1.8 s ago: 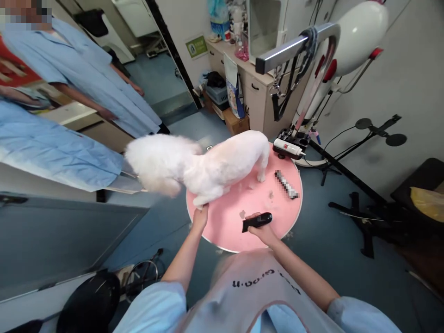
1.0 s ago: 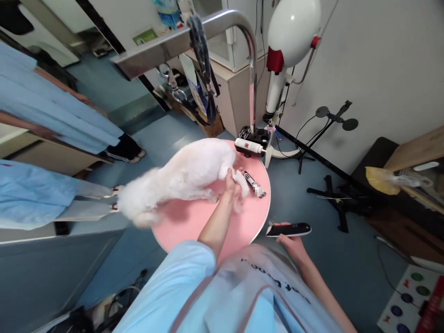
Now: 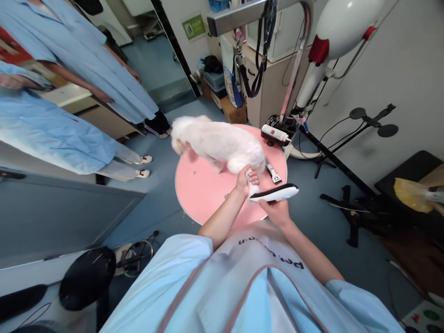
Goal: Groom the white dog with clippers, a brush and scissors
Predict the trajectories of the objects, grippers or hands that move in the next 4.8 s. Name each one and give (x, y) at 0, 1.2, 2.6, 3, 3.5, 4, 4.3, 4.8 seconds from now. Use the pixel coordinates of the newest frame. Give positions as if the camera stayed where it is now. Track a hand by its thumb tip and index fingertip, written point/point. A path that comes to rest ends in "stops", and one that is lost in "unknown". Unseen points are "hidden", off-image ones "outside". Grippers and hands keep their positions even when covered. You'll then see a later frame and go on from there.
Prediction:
black and white cordless clipper: (275, 193) (286, 186) (282, 197) (282, 195) (290, 198) (285, 197) (291, 200) (288, 198)
white dog: (219, 144) (221, 142) (212, 135) (212, 137) (212, 137) (213, 136) stops
left hand: (251, 163)/(251, 169) (249, 162)/(254, 170) (246, 158)/(252, 167) (247, 160)/(254, 169) (247, 160)/(253, 170) (249, 160)/(253, 171) (250, 160)/(251, 173) (250, 163)/(249, 178)
right hand: (261, 196)/(265, 198) (269, 187)/(273, 192) (268, 199)/(276, 190) (264, 198)/(266, 186) (272, 200)/(279, 191) (267, 202)/(271, 191) (273, 203)/(277, 194) (273, 201)/(279, 192)

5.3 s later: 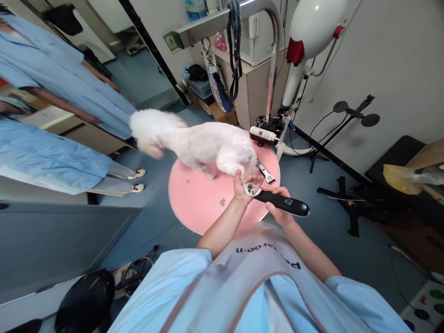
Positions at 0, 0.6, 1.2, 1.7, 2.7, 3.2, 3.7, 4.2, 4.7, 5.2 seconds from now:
black and white cordless clipper: (283, 203) (281, 207) (276, 203) (278, 192) (250, 163) (257, 188) (253, 218) (237, 226) (255, 210) (238, 213)
white dog: (203, 144) (208, 146) (211, 146) (211, 146) (213, 160) (205, 160) (198, 160) (198, 159) (203, 158) (199, 163)
left hand: (240, 166)/(242, 182) (243, 169)/(244, 183) (247, 170)/(245, 184) (248, 168)/(245, 183) (220, 203)/(221, 205) (235, 184)/(248, 187) (229, 187)/(244, 188) (202, 215)/(205, 207) (194, 217)/(199, 221) (175, 223)/(181, 227)
right hand: (264, 201)/(272, 195) (262, 205)/(271, 198) (260, 199)/(267, 191) (265, 193)/(268, 189) (249, 155)/(244, 162) (254, 179)/(252, 185) (247, 227)/(249, 222) (231, 228)/(236, 226) (247, 209)/(247, 206) unknown

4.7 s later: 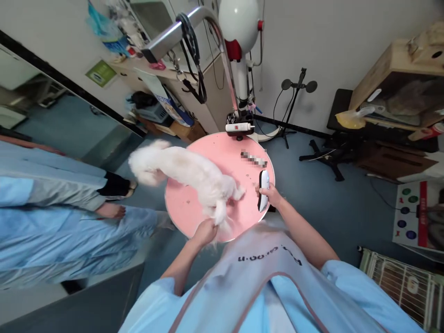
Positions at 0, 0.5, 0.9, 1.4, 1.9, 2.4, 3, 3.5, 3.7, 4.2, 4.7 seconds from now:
black and white cordless clipper: (264, 191) (250, 202) (241, 210) (253, 209) (283, 214) (268, 213) (267, 222) (260, 221) (255, 222) (271, 216) (275, 205)
white dog: (194, 171) (192, 178) (191, 174) (188, 172) (179, 176) (172, 175) (171, 175) (168, 174) (173, 176) stops
left hand: (212, 228)/(218, 229) (197, 242)/(205, 244) (238, 217)/(241, 223) (234, 189)/(238, 196) (228, 184)/(228, 190) (229, 184)/(226, 188) (228, 182)/(224, 186) (227, 181)/(223, 185) (230, 181)/(226, 187) stops

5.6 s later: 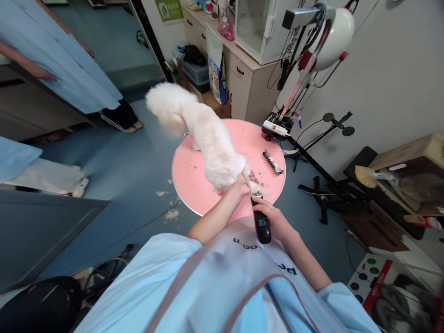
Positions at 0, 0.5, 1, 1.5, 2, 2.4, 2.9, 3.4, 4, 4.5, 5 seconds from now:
black and white cordless clipper: (261, 221) (271, 219) (272, 216) (269, 217) (274, 219) (270, 214) (276, 211) (275, 217) (269, 214) (268, 214) (262, 212)
left hand: (251, 170)/(247, 173) (251, 171)/(247, 173) (251, 171)/(247, 173) (247, 169)/(254, 173) (258, 180)/(262, 188) (255, 181)/(260, 190) (256, 180)/(260, 190) (256, 180)/(261, 188) (256, 177)/(264, 187) (253, 173)/(266, 184) (253, 173)/(267, 182)
right hand: (258, 216)/(251, 208) (259, 214)/(264, 207) (261, 213)/(266, 206) (260, 213)/(263, 205) (263, 214)/(263, 207) (263, 211)/(261, 204) (265, 211)/(268, 201) (261, 211)/(271, 204) (256, 213)/(268, 206) (254, 213)/(267, 206) (251, 209)/(260, 203)

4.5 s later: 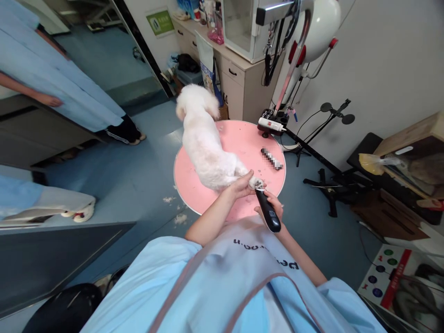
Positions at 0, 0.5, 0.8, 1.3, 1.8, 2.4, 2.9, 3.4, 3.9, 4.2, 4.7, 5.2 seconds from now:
black and white cordless clipper: (268, 210) (262, 209) (260, 208) (264, 210) (271, 215) (271, 203) (265, 200) (265, 203) (263, 204) (260, 204) (259, 205) (265, 210)
left hand: (251, 171)/(265, 181) (251, 171)/(266, 179) (251, 171)/(264, 180) (253, 173)/(262, 184) (252, 179)/(257, 192) (248, 174)/(252, 180) (251, 176)/(253, 181) (253, 178)/(255, 182) (252, 179)/(254, 182) (253, 177)/(256, 183) (254, 177)/(256, 183) (254, 178)/(254, 189)
right hand: (254, 210)/(266, 202) (251, 206)/(259, 200) (251, 207)/(258, 201) (254, 210)/(261, 203) (262, 212)/(265, 205) (260, 203)/(263, 194) (256, 200)/(262, 193) (254, 200)/(260, 194) (252, 200)/(259, 195) (250, 201)/(258, 196) (250, 202)/(256, 197) (256, 209)/(256, 199)

